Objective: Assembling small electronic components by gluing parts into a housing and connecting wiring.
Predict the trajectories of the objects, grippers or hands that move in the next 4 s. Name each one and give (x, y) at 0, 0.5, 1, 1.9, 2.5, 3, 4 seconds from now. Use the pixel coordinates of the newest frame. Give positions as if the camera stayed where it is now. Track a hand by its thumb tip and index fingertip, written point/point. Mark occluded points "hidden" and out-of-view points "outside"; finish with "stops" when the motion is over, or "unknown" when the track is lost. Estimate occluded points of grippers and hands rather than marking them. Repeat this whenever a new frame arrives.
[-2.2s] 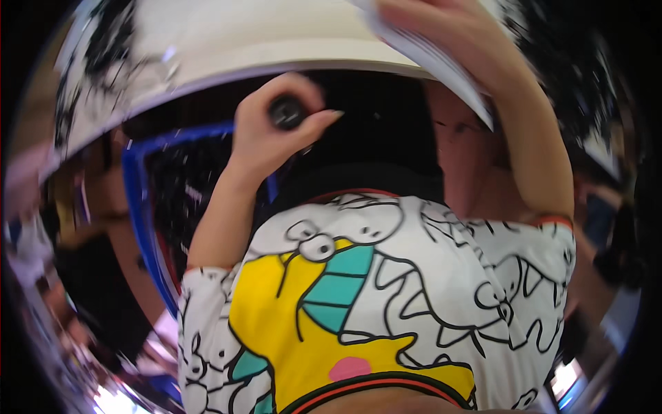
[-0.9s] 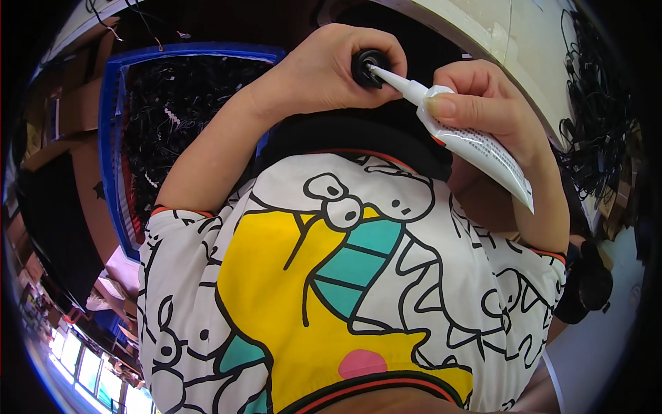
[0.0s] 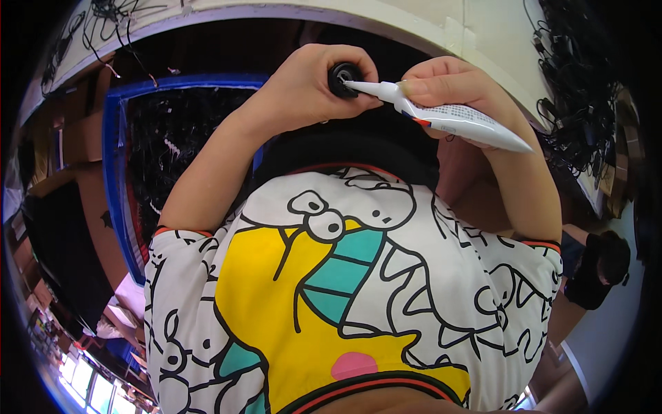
black cylindrical lamp housing with cable: (344, 80) (322, 52) (293, 36) outside (381, 53) (410, 45) (283, 17)
white glue tube: (455, 121) (450, 2) outside stops
left hand: (366, 106)/(364, 91) (336, 67)/(344, 33) (298, 43)/(313, 26) outside (361, 63)/(345, 74) (387, 50)/(369, 65) (274, 25)/outside
right hand: (408, 84)/(407, 105) outside (345, 43)/(354, 59) (314, 118)/(313, 98) (403, 94)/(390, 63) (438, 98)/(430, 63) (304, 110)/(307, 106)

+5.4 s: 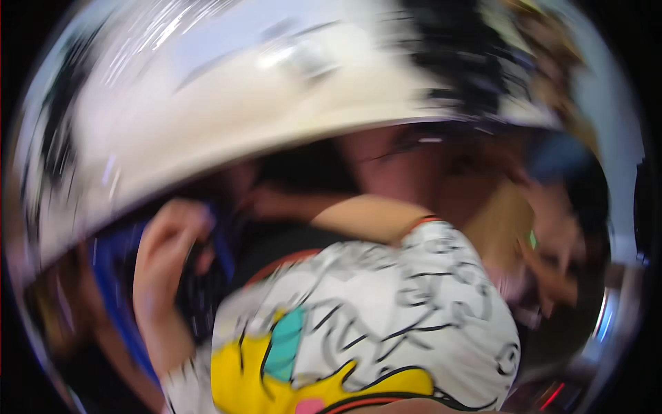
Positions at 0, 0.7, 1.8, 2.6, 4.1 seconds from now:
black cylindrical lamp housing with cable: (202, 226) (166, 212) (226, 210) (235, 208) (229, 200)
left hand: (196, 232)/(204, 230) (177, 217)/(196, 205) (203, 240)/(221, 228) (214, 237)/(231, 224) (204, 228)/(226, 218)
right hand: (252, 215)/(238, 211) (240, 200)/(231, 188) (256, 198)/(248, 195) (252, 199)/(247, 197) (258, 204)/(246, 198)

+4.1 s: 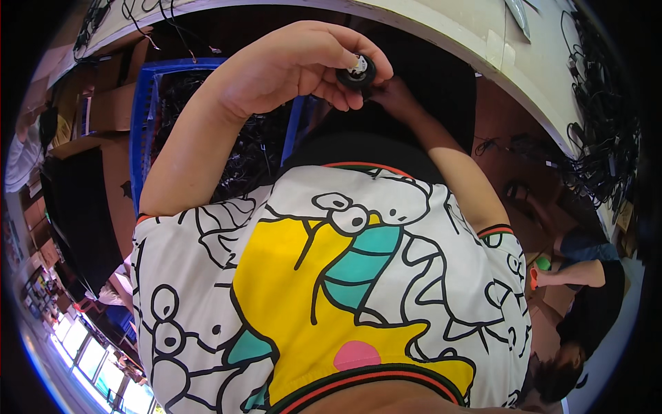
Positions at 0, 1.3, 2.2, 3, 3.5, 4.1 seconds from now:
black cylindrical lamp housing with cable: (356, 71) (338, 4) outside outside (268, 21) (366, 14)
left hand: (361, 60)/(377, 74) (335, 6)/(373, 1) outside (275, 3)/outside (266, 17)/(290, 13) (369, 44)/(383, 26)
right hand: (364, 100)/(356, 86) (463, 63)/(455, 66) outside outside outside outside

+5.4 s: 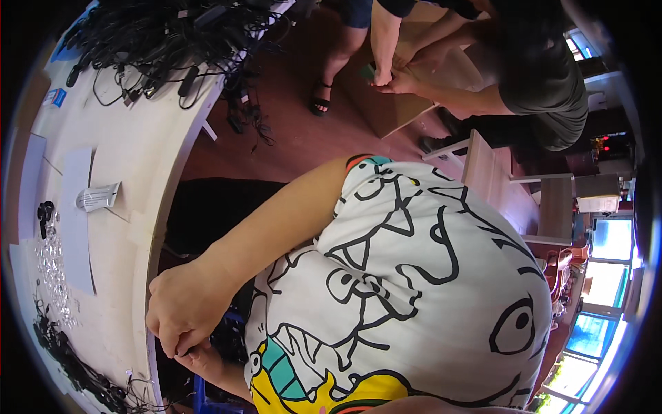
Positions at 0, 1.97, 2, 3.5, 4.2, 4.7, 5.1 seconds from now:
left hand: (171, 358)/(160, 324) (166, 324)/(167, 306) (164, 324)/(164, 306) (174, 334)/(173, 304) (172, 335)/(170, 304) (174, 338)/(162, 302) (186, 329)/(172, 314)
right hand: (186, 355)/(181, 355) (178, 332)/(165, 328) (179, 331)/(165, 328) (175, 327)/(167, 321) (173, 327)/(166, 322) (176, 332)/(167, 328) (178, 341)/(168, 336)

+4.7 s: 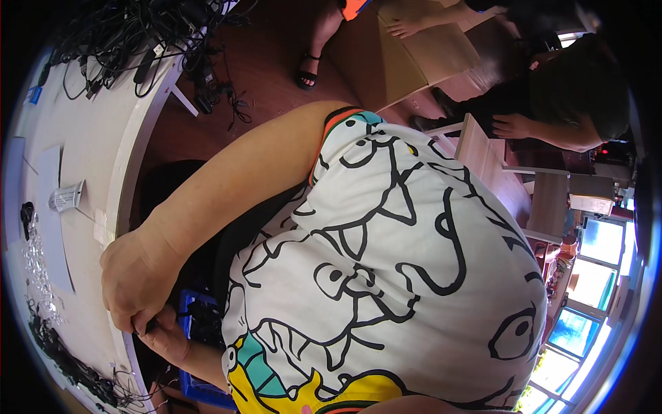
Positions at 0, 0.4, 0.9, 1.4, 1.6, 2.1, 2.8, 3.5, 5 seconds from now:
black cylindrical lamp housing with cable: (146, 316) (144, 311) (141, 303) (143, 310) (148, 304) (146, 300) (142, 295) (130, 303) (128, 346)
clear round lens: hidden hidden (138, 301) (140, 313) (142, 317) (140, 312) (138, 304) (127, 307) (125, 345)
left hand: (146, 335)/(135, 297) (158, 325)/(145, 309) (159, 315)/(145, 295) (161, 330)/(151, 296) (163, 305)/(146, 287) (160, 287)/(153, 273) (159, 305)/(144, 287) (147, 318)/(135, 289) (146, 348)/(126, 330)
right hand: (144, 333)/(137, 327) (147, 343)/(139, 336) (135, 304)/(118, 318) (150, 311)/(130, 319) (144, 329)/(131, 325) (147, 303)/(138, 300) (144, 314)/(127, 311) (132, 300)/(117, 305) unknown

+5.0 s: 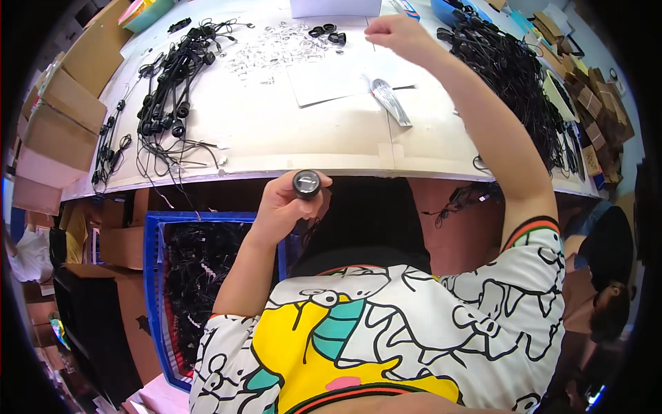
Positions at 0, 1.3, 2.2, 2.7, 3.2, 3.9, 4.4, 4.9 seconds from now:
black cylindrical lamp housing with cable: (306, 184) (307, 180) (322, 189) (323, 196) (289, 167) (237, 123) outside hidden
black retaining ring: hidden (306, 134) (328, 186) hidden hidden (233, 116) outside hidden
left hand: (315, 208)/(327, 184) (309, 198)/(318, 178) (327, 199)/(331, 184) (323, 210)/(322, 203) (340, 206)/(342, 191) (235, 131)/(266, 119) (240, 131)/(274, 108) (279, 119)/(298, 108)
right hand: (368, 36)/(369, 30) (307, 136)/(308, 122) (339, 203)/(334, 180) (342, 214)/(357, 197) (352, 214)/(363, 194) (327, 240)/(325, 234) (537, 130)/(504, 139) unknown

